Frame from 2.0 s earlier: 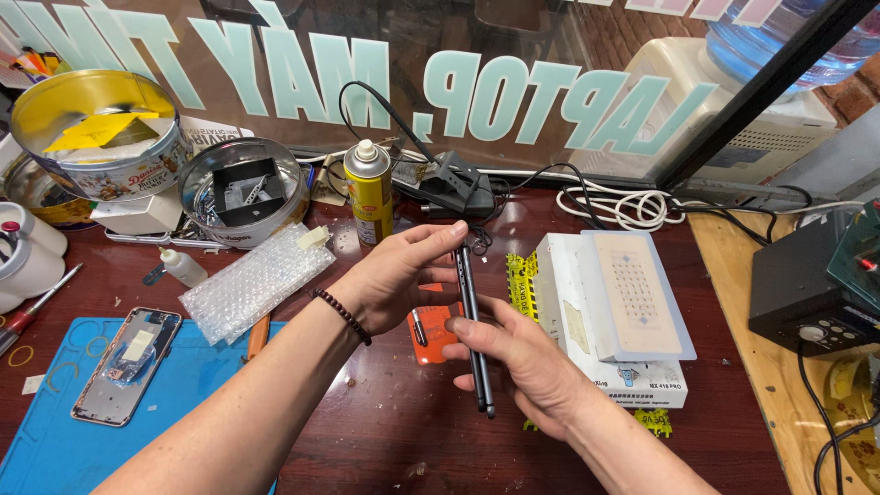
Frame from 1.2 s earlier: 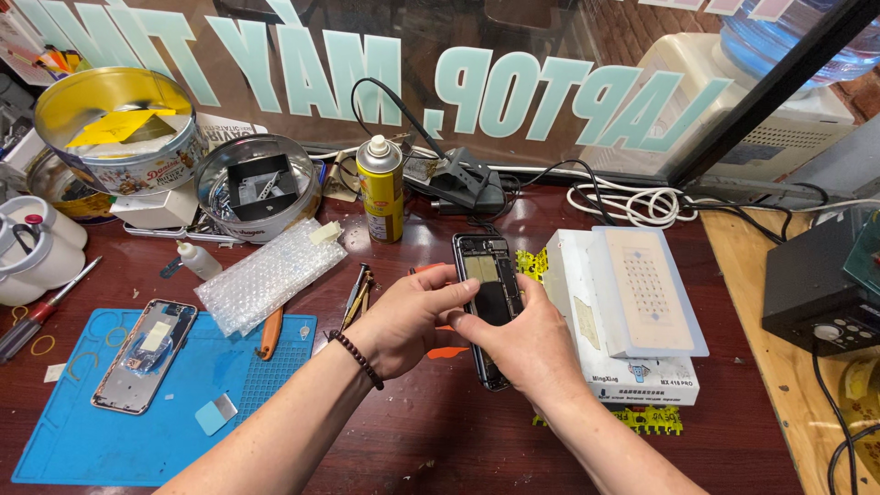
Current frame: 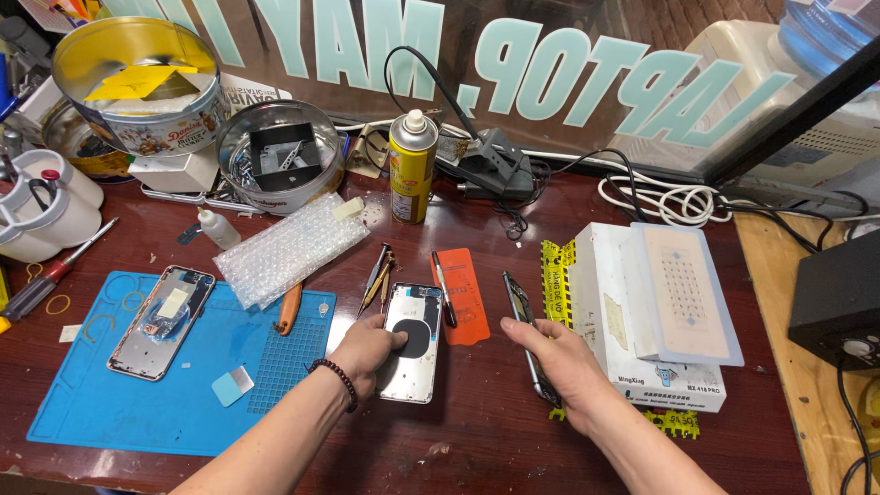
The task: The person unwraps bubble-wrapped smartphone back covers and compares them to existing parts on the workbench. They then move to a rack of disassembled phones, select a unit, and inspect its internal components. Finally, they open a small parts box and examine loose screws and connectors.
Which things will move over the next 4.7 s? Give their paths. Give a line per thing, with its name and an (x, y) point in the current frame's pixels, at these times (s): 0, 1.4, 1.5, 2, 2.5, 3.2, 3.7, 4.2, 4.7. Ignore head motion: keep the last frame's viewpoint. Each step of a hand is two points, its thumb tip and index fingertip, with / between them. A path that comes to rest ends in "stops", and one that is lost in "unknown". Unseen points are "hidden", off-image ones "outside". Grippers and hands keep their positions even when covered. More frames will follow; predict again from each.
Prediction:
black phone chassis with charging coil: (529, 337) (492, 344) (485, 353) (487, 352) hidden hidden hidden hidden hidden
left hand: (406, 333)/(411, 325) (415, 344)/(404, 326) (416, 339)/(412, 329) (384, 310)/(387, 311) (171, 227)/(185, 240) outside outside outside outside
right hand: (509, 323)/(513, 337) (511, 326)/(506, 325) (506, 338)/(502, 334) (511, 332)/(521, 325) (204, 180)/(165, 218) outside outside outside outside

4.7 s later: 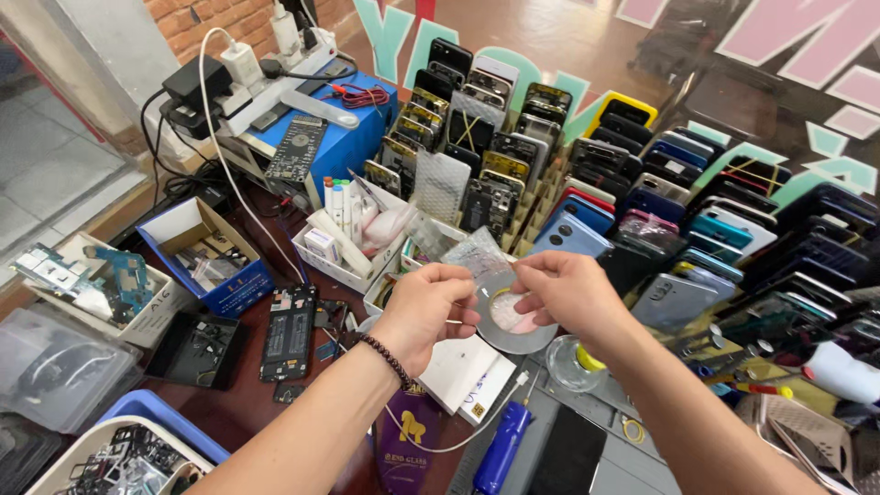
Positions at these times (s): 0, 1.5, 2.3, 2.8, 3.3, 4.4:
left hand: (470, 284)/(471, 279) (444, 191)/(438, 190) (469, 111)/(477, 93) (457, 131)/(469, 101) (455, 135)/(468, 98) (452, 162)/(465, 125)
right hand: (522, 268)/(515, 269) (492, 228)/(502, 197) (518, 117)/(513, 104) (496, 80)/(492, 68) (520, 41)/(523, 48) (494, 92)/(492, 92)

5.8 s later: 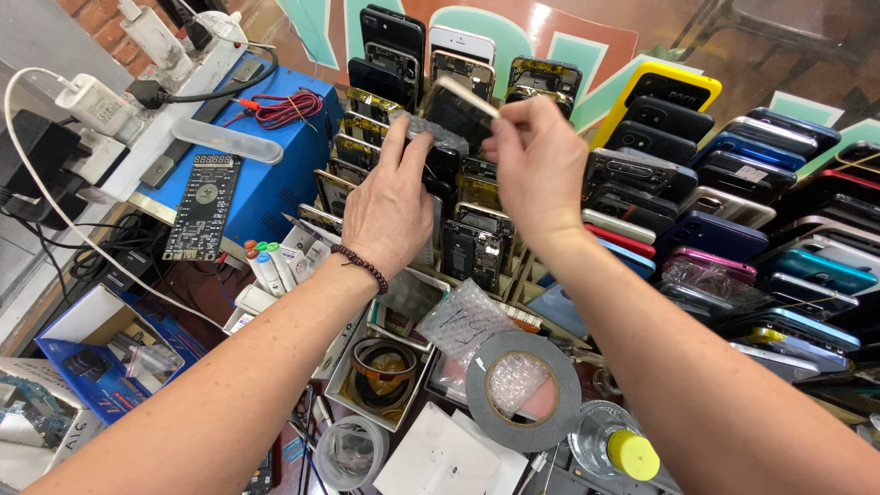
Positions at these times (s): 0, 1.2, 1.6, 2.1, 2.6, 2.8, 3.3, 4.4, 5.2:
opened gold phone with black battery: (459, 117) (550, 171) (537, 265) (492, 329) (507, 354) (490, 337) (494, 350) (519, 331) (496, 339)
left hand: (415, 194)/(424, 135) (489, 181)/(520, 189) (497, 292)/(515, 288) (485, 362)/(499, 345) (489, 342)/(504, 333) (470, 323)/(485, 321) (459, 315)/(478, 310) (486, 310)/(463, 267) (467, 318)/(444, 269)
right hand: (498, 115)/(502, 115) (647, 77)/(637, 88) (551, 296)/(532, 284) (505, 340)/(488, 331) (522, 333)/(504, 327) (535, 321)/(508, 321) (533, 339)/(536, 274) (553, 313)/(556, 273) (531, 326)/(535, 285)

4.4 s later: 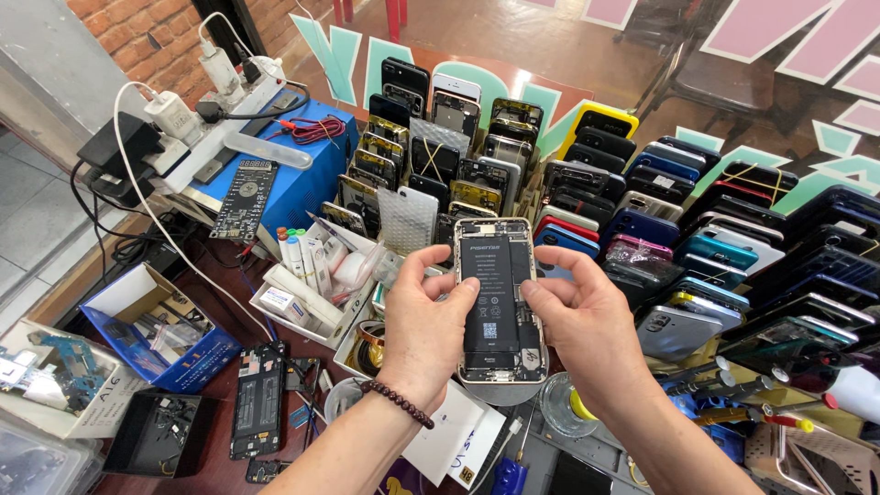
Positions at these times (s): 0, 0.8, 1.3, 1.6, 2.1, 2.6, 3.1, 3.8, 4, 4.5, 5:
opened gold phone with black battery: (499, 302) (481, 309) (477, 307) (471, 306) (467, 299) (465, 289) (468, 292) (484, 278) (527, 161) (474, 74) (444, 127)
left hand: (473, 282)/(455, 253) (457, 291)/(438, 256) (445, 297)/(435, 269) (442, 301)/(429, 276) (437, 296)/(426, 270) (436, 287)/(425, 261) (438, 288)/(426, 258) (459, 270)/(449, 237) (455, 194)/(448, 170) (428, 158)/(441, 147) (429, 160)/(443, 151)
right hand: (526, 285)/(528, 258) (508, 293)/(512, 266) (506, 287)/(508, 268) (501, 286)/(502, 260) (497, 280)/(498, 255) (496, 274)/(500, 248) (498, 273)/(500, 250) (510, 250)/(502, 250) (546, 143)/(548, 150) (463, 53)/(464, 40) (457, 154)/(468, 149)

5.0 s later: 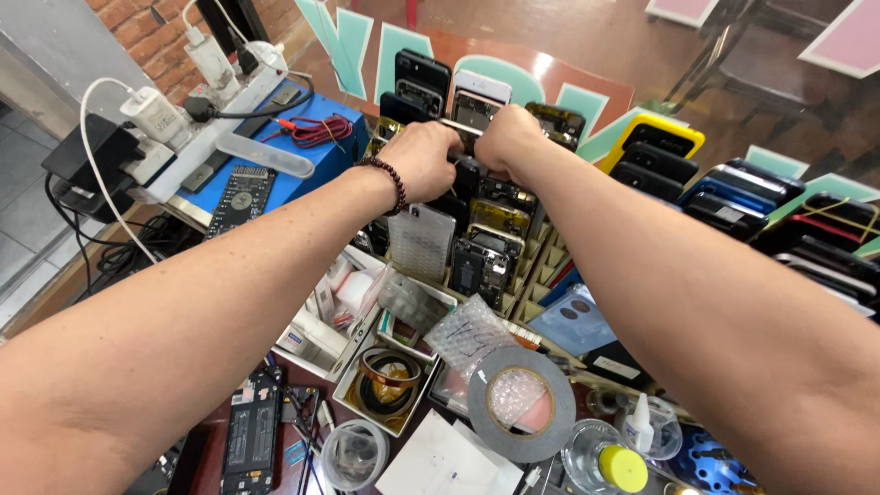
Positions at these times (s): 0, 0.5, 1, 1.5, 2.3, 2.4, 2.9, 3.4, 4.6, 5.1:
stack of white phone covers and housings: (833, 302) (833, 302) (833, 302) (857, 302) outside outside outside outside (854, 419) (850, 445)
left hand: (446, 166)/(461, 156) (624, 232)/(639, 220) (719, 273)/(719, 238) (731, 277)/(725, 238) (875, 310)/(798, 166) outside/(836, 156) (779, 275)/(786, 289) (683, 255)/(743, 295) (772, 329)/(662, 274) (717, 392)/(711, 355)
right hand: (479, 167)/(491, 161) (851, 286)/(855, 294) (777, 295)/(799, 279) (795, 295)/(808, 292) outside outside (768, 346)/(769, 264) (830, 371)/(763, 273) (761, 362)/(710, 326) (756, 389)/(732, 357)

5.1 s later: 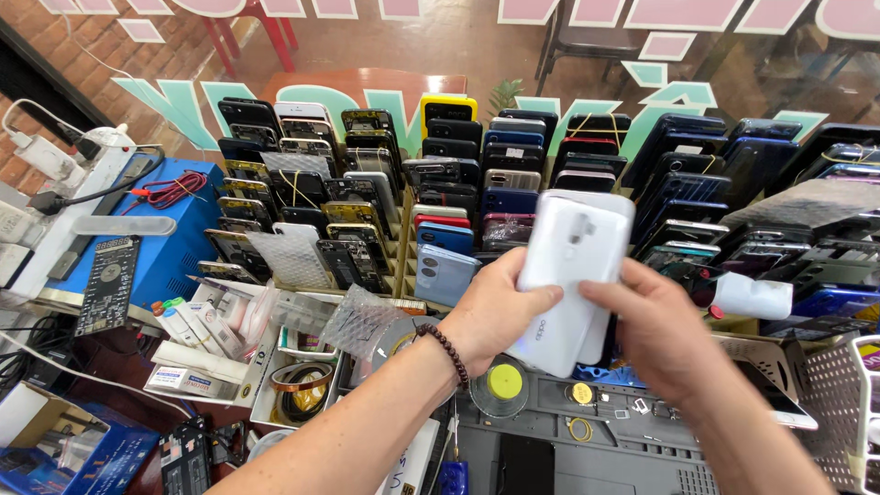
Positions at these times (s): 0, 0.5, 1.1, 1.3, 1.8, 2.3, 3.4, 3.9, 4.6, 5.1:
stack of white phone covers and housings: (571, 282) (739, 160) (610, 183) (596, 186) (602, 189) (612, 184) hidden hidden hidden (678, 253)
left hand: (562, 294)/(562, 267) (561, 212)/(568, 186) (562, 254)/(562, 214) (563, 259)/(560, 212) (552, 283)/(557, 255) (507, 299)/(512, 279) outside outside (324, 425)/(362, 421) (821, 465)/(830, 481)
right hand: (587, 280)/(573, 263) (750, 174)/(747, 147) (614, 193)/(612, 167) (598, 195)/(597, 171) (604, 203)/(601, 185) (625, 195)/(620, 181) (104, 488)/(140, 479) (92, 484)/(112, 488) (439, 475)/(442, 434) outside

